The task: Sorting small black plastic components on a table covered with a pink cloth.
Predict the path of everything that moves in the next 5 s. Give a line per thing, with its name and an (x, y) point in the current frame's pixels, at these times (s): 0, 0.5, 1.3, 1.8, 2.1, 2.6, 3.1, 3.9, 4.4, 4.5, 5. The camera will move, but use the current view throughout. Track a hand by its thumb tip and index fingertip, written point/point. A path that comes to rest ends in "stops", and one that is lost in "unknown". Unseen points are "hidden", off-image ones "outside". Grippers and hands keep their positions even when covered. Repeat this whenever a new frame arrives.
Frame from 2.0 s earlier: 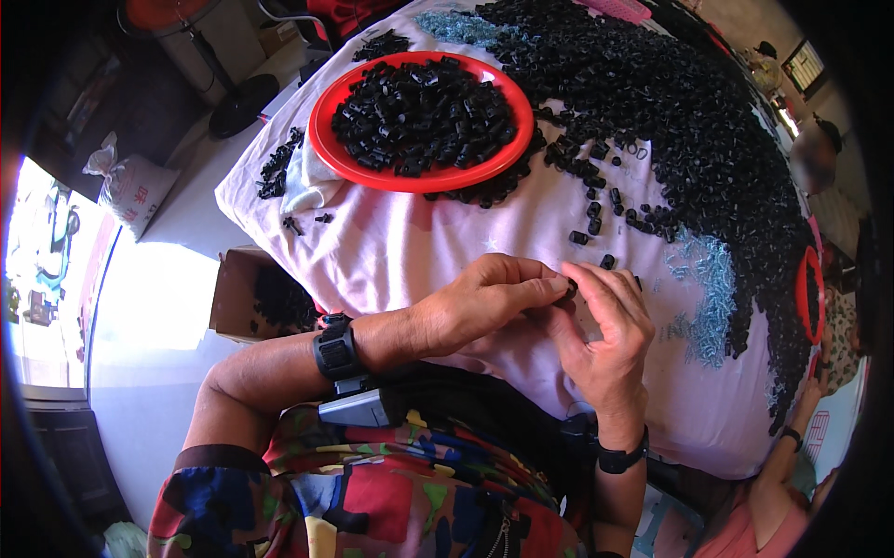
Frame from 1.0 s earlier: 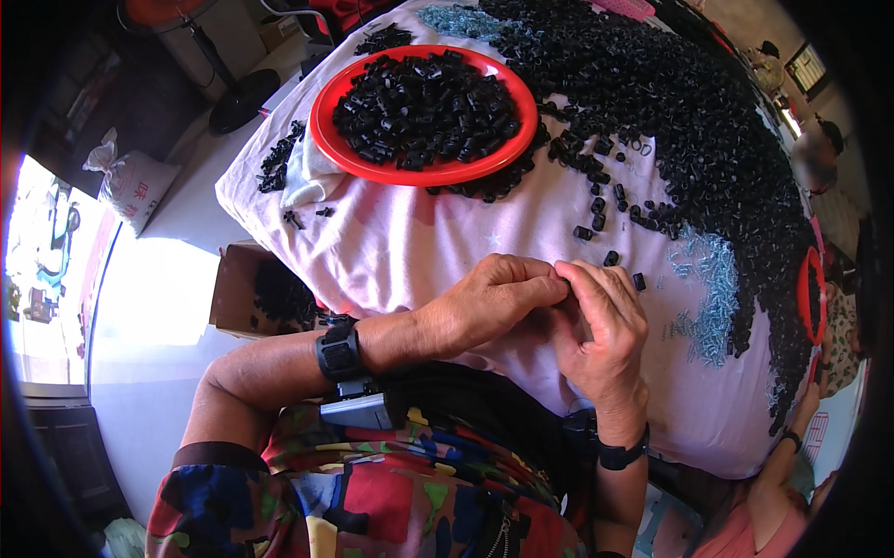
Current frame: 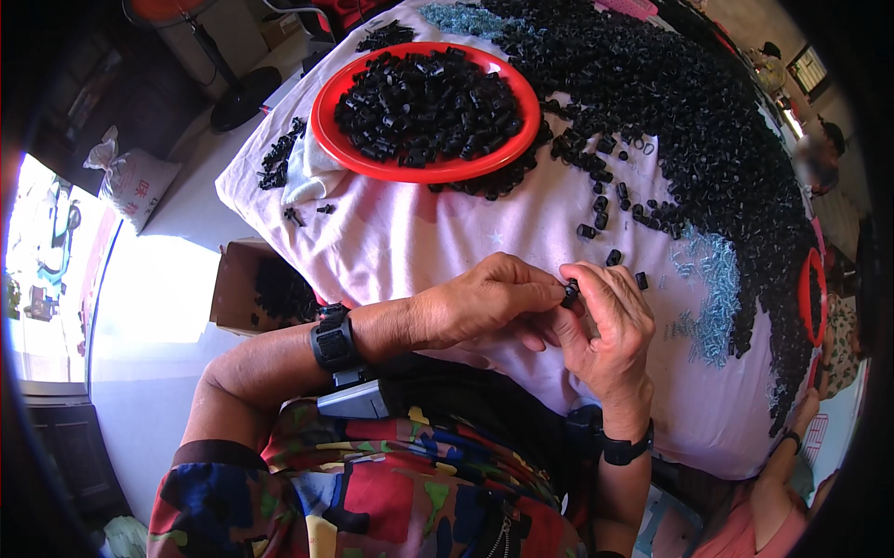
black plastic cylindrical housing: (570, 293) (569, 290) (557, 290) (548, 288) (550, 284) (558, 292) (561, 291) (555, 297) (552, 305) (551, 307) (555, 289)
small black plastic insert: hidden hidden hidden hidden (652, 234) (569, 296) (577, 296) (566, 299) (563, 307) (562, 308) (566, 288)
left hand: (564, 289)/(569, 319) (565, 287)/(568, 317) (556, 293)/(567, 298) (545, 290)/(555, 293) (547, 286)/(557, 291) (554, 295)/(560, 297) (554, 296)/(563, 297) (551, 305)/(556, 298) (549, 314)/(552, 306) (548, 315)/(550, 307) (551, 303)/(550, 295)
right hand: (554, 300)/(570, 266) (560, 300)/(571, 266) (613, 280)/(608, 263) (657, 229)/(654, 212) (652, 241)/(653, 227) (574, 303)/(572, 281) (583, 309)/(582, 286) (579, 310)/(579, 290) (575, 316)/(576, 299) (574, 314)/(574, 301) (573, 298)/(573, 284)

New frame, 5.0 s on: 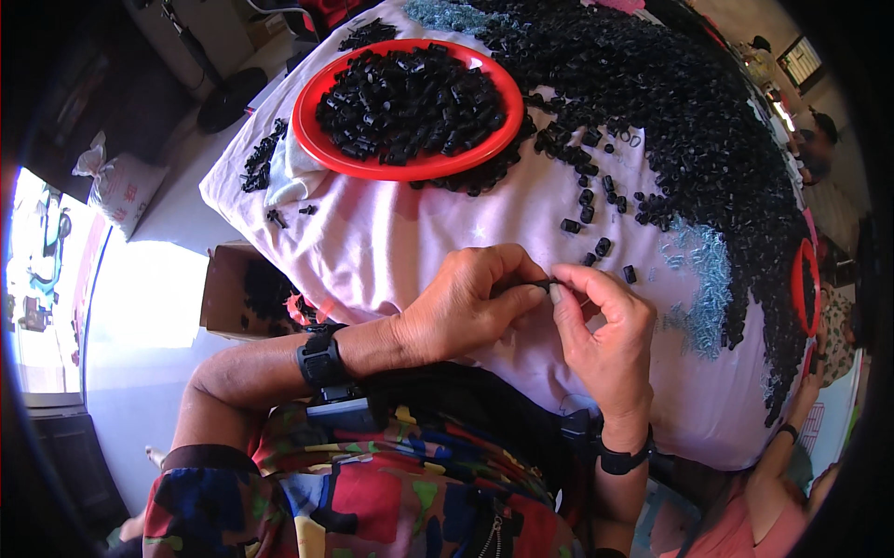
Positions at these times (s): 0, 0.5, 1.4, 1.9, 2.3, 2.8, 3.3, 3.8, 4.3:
black plastic cylindrical housing: (539, 285) (545, 286) (556, 290) (551, 291) (561, 296) hidden hidden hidden hidden
black plastic cylindrical housing: (570, 226) (570, 226) (570, 226) (570, 226) (570, 226) (570, 226) (570, 226) (542, 256) (541, 266)
left hand: (536, 300)/(535, 291) (546, 291)/(545, 293) (543, 275)/(553, 309) (549, 295)/(548, 297) (550, 294)/(559, 308) (413, 100)/(412, 88) (561, 229)/(573, 211) (533, 268)/(541, 252) (538, 283)/(545, 266)
right hand: (559, 294)/(558, 279) (540, 308)/(551, 263) (549, 294)/(558, 263) (543, 302)/(555, 258) (551, 302)/(558, 263) (606, 285)/(616, 255) (629, 263)/(625, 242) (642, 240)/(635, 219) (658, 279)/(660, 265)

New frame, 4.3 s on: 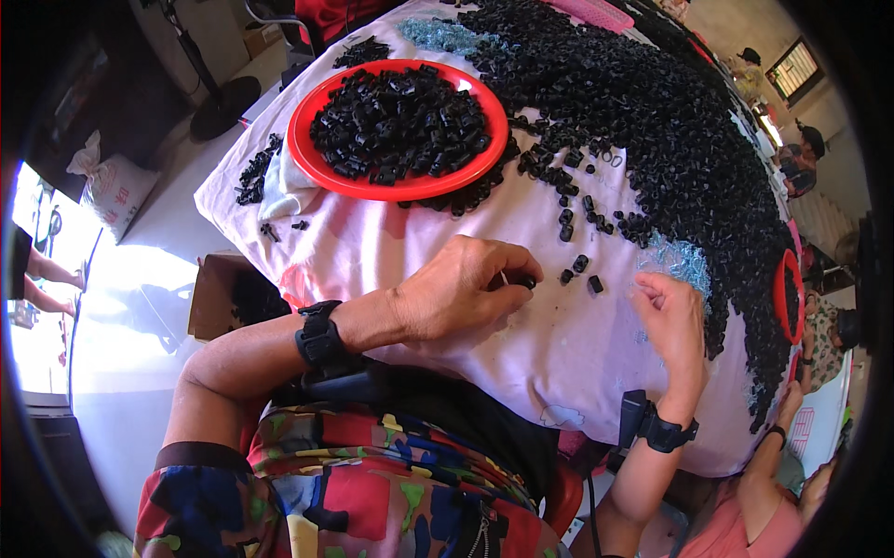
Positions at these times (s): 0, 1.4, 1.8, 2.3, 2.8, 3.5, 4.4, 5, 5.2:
black plastic cylindrical housing: (524, 282) (520, 288) (517, 288) (525, 298) (529, 304) (523, 314) hidden hidden (535, 293)
small black plastic insert: (566, 278) (566, 278) (571, 282) (544, 300) (544, 303) (533, 315) hidden hidden hidden
left hand: (520, 299)/(528, 282) (519, 301)/(524, 289) (519, 302)/(523, 291) (528, 310)/(536, 300) (527, 317)/(536, 302) (523, 324)/(526, 313) (529, 298)/(528, 303) (528, 290)/(534, 300) (529, 282)/(533, 300)
right hand: (639, 294)/(641, 280) (596, 284)/(591, 265) (570, 288)/(575, 272) (548, 305)/(543, 278) (551, 311)/(551, 289) (546, 320)/(548, 309) (528, 317)/(541, 275) (523, 309)/(535, 262) (528, 307)/(541, 260)

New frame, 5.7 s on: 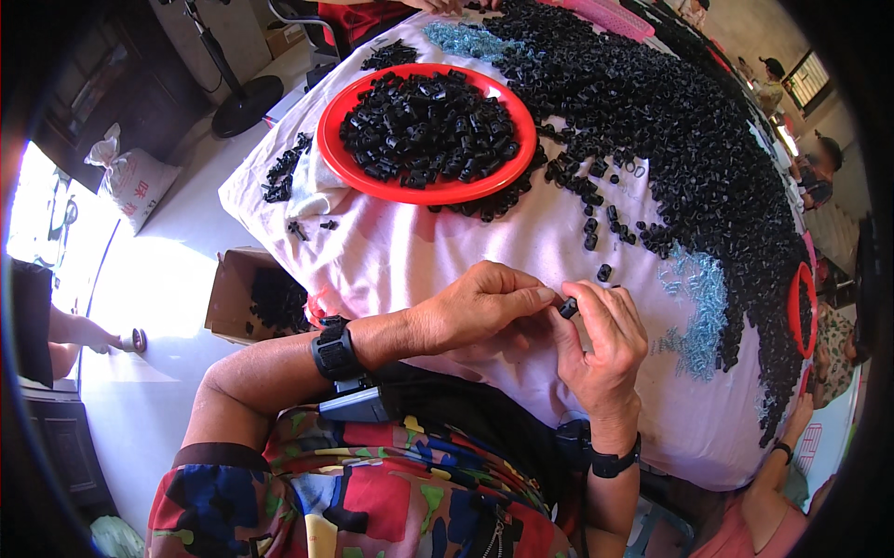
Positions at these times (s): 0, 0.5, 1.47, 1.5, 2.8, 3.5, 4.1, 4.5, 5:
black plastic cylindrical housing: (591, 241) (591, 241) (591, 241) (591, 241) (546, 256) (547, 280) (550, 306) stops
thin light blue pin: hidden hidden hidden hidden hidden (632, 290) (554, 291) (551, 294) hidden
left hand: (551, 294)/(555, 316) (560, 312)/(560, 320) (523, 232)/(532, 238) (508, 206)/(519, 213) (541, 271)/(550, 250) (542, 300)/(564, 279) (542, 325)/(562, 285) stops
right hand: (559, 310)/(570, 280) (549, 321)/(562, 277) (579, 306)/(599, 268) (589, 302)/(610, 265) (668, 287)/(666, 276) (635, 295)/(636, 276) (568, 305)/(568, 293) (567, 311)/(567, 295) (558, 319)/(558, 297)

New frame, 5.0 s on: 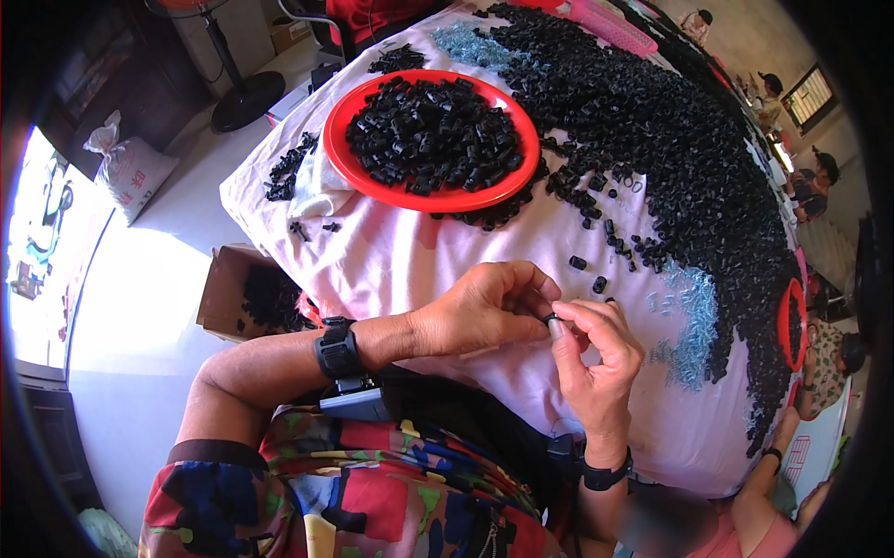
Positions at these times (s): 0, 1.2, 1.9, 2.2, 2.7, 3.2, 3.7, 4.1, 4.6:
black plastic cylindrical housing: (552, 319) (549, 285) (552, 290) (553, 297) (553, 304) (552, 309) (550, 317) (544, 311) (558, 301)
small black plastic insert: hidden (589, 224) (575, 262) (565, 292) (568, 303) (563, 308) (559, 317) (552, 310) hidden
left hand: (541, 331)/(556, 297) (542, 291)/(552, 292) (542, 295)/(555, 295) (546, 302)/(556, 302) (548, 309)/(556, 308) (546, 316)/(551, 308) (542, 327)/(541, 314) (532, 320)/(538, 302) (553, 312)/(553, 308)
right hand: (555, 327)/(555, 306) (595, 239)/(594, 215) (588, 268)/(586, 255) (571, 297)/(572, 284) (574, 308)/(572, 287) (570, 315)/(571, 296) (568, 325)/(572, 313) (562, 317)/(565, 304) (564, 323)/(568, 291)

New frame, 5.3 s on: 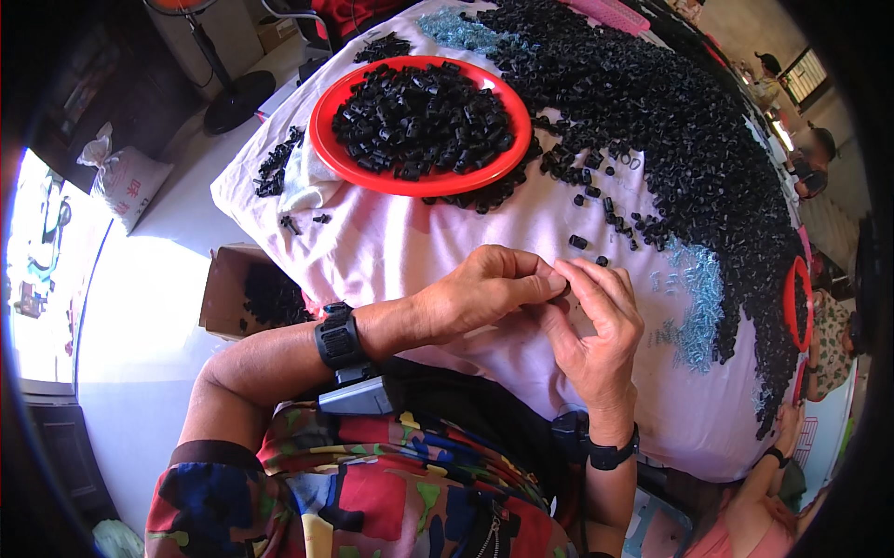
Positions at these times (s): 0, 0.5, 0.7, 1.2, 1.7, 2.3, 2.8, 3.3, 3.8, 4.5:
black plastic cylindrical housing: (578, 241) (578, 241) (578, 241) (578, 241) (578, 241) (578, 241) (578, 241) (570, 242) (561, 259) (532, 249)
left hand: (559, 281)/(566, 295) (555, 287)/(562, 307) (556, 282)/(563, 306) (555, 289)/(557, 292) (559, 283)/(565, 301) (413, 116)/(404, 87) (509, 326)/(537, 283) (558, 251)/(571, 235) (553, 265)/(568, 263) (536, 253)/(541, 248)
right hand: (552, 305)/(562, 260) (555, 304)/(561, 265) (557, 302)/(560, 266) (551, 304)/(560, 258) (557, 298)/(564, 266) (601, 265)/(599, 244) (637, 243)/(633, 228) (641, 251)/(639, 233) (623, 265)/(623, 253) (587, 212)/(585, 199)

